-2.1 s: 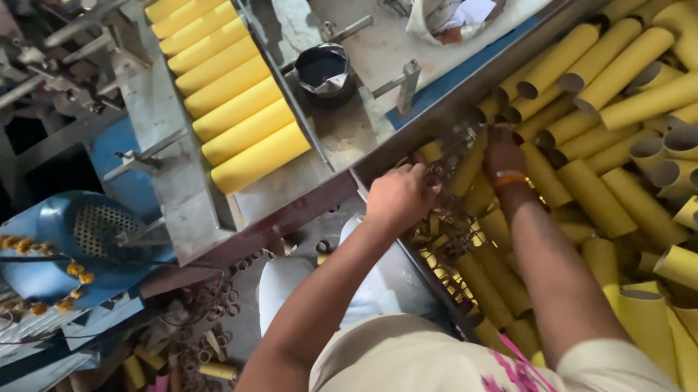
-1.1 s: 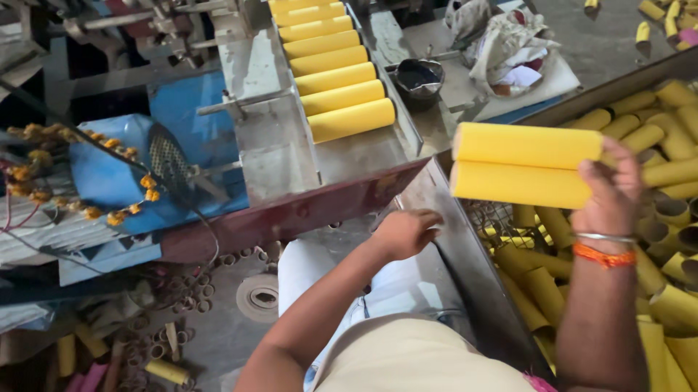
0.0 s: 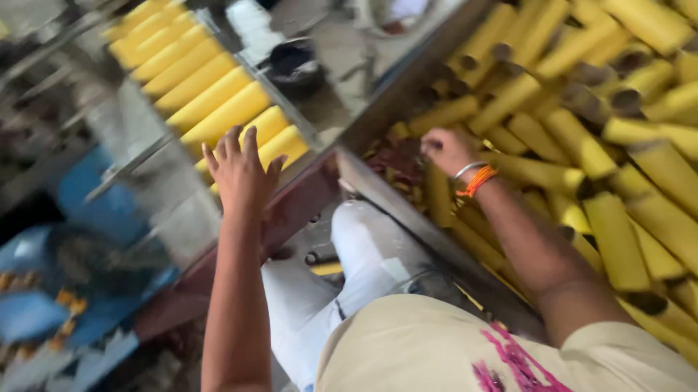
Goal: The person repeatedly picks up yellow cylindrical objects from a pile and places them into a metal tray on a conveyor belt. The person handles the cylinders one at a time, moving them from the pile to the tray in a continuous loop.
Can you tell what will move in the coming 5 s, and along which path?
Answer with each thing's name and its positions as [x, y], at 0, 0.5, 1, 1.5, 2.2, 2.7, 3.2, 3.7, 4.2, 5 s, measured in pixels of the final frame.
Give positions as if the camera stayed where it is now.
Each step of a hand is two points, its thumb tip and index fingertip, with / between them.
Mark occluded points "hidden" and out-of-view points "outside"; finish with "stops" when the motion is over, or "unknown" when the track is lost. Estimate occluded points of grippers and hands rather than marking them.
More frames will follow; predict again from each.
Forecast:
pair of yellow cardboard tubes: [262, 147] [226, 122] stops
pair of yellow cardboard tubes: hidden [512, 109] [506, 128] [444, 132] [330, 120] [253, 161] [232, 130] stops
pair of yellow cardboard tubes: hidden hidden hidden hidden hidden hidden [512, 173] [533, 172] [508, 173] [469, 168]
left hand: [288, 160]/[257, 127] [429, 166]/[421, 142] [424, 172]/[405, 161] [421, 160]/[407, 153] [339, 174]/[292, 139] [287, 195]/[240, 144] [423, 191]/[421, 150] [416, 198]/[401, 167] [422, 188]/[411, 171] [418, 185]/[401, 168]
right hand: [424, 148]/[426, 143] [507, 110]/[528, 80] [528, 104]/[536, 86] [476, 110]/[480, 100] [384, 76]/[387, 46] [354, 130]/[353, 118] [523, 190]/[545, 170] [570, 174]/[607, 163] [547, 161]/[567, 145] [496, 155]/[515, 151]

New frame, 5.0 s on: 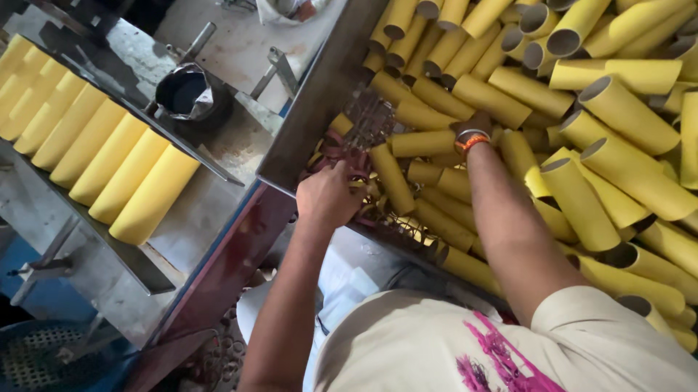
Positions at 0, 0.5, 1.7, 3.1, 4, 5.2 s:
pair of yellow cardboard tubes: [428, 143] [397, 101] [77, 167] stops
pair of yellow cardboard tubes: hidden hidden [425, 148] [239, 160] [120, 202] [120, 202]
yellow cardboard tube: hidden hidden hidden hidden [424, 123] [382, 124]
left hand: [365, 190]/[344, 176] [359, 182]/[326, 133] [357, 184]/[326, 138] [279, 211]/[172, 170] [343, 180]/[315, 134] [350, 183]/[326, 148]
right hand: [450, 124]/[469, 115] [436, 85]/[437, 75] [399, 169]/[397, 139] [293, 80]/[281, 53] [422, 155]/[423, 141] [397, 152]/[392, 121]

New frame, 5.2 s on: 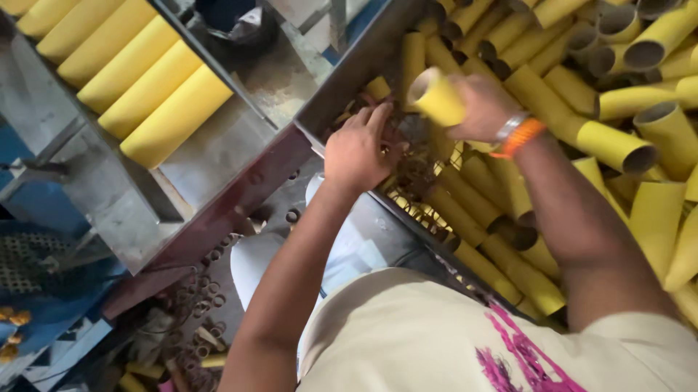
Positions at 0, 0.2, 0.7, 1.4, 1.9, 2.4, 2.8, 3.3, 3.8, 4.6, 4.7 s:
yellow cardboard tube: [441, 136] [428, 124] [239, 139] [132, 74] stops
yellow cardboard tube: [438, 98] [499, 93] [375, 119] [229, 160] [178, 111] stops
pair of yellow cardboard tubes: [413, 60] [413, 60] [413, 60] [413, 60] [413, 60] [413, 60] [426, 71] [436, 183] [396, 106] [200, 140] [177, 120]
left hand: [405, 148]/[390, 105] [421, 160]/[389, 89] [241, 171]/[215, 130] [253, 170]/[219, 128] [329, 146]/[313, 114] [398, 147]/[389, 118] [397, 142]/[388, 117] [394, 140]/[389, 122] [371, 153]/[321, 86] [262, 146]/[201, 89] [305, 128]/[256, 83]
right hand: [446, 130]/[450, 96] [469, 131]/[477, 76] [379, 140]/[404, 56] [355, 146]/[357, 105] [433, 134]/[434, 126] [441, 157]/[448, 133] [407, 121]/[415, 102] [443, 158]/[435, 147] [468, 48]/[474, 5] [452, 93]/[457, 77] [497, 107]/[503, 94]

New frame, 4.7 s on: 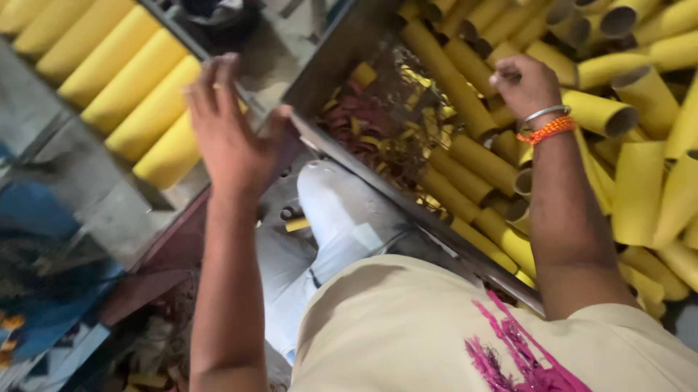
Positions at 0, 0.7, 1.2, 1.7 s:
pair of yellow cardboard tubes: [471, 171] [456, 185] [440, 104] [185, 143]
left hand: [290, 111]/[235, 64] [394, 137]/[383, 115] [382, 147]/[381, 129] [249, 165]/[212, 155]
right hand: [487, 79]/[493, 65] [447, 159]/[429, 150] [486, 67]/[480, 55] [314, 26]/outside

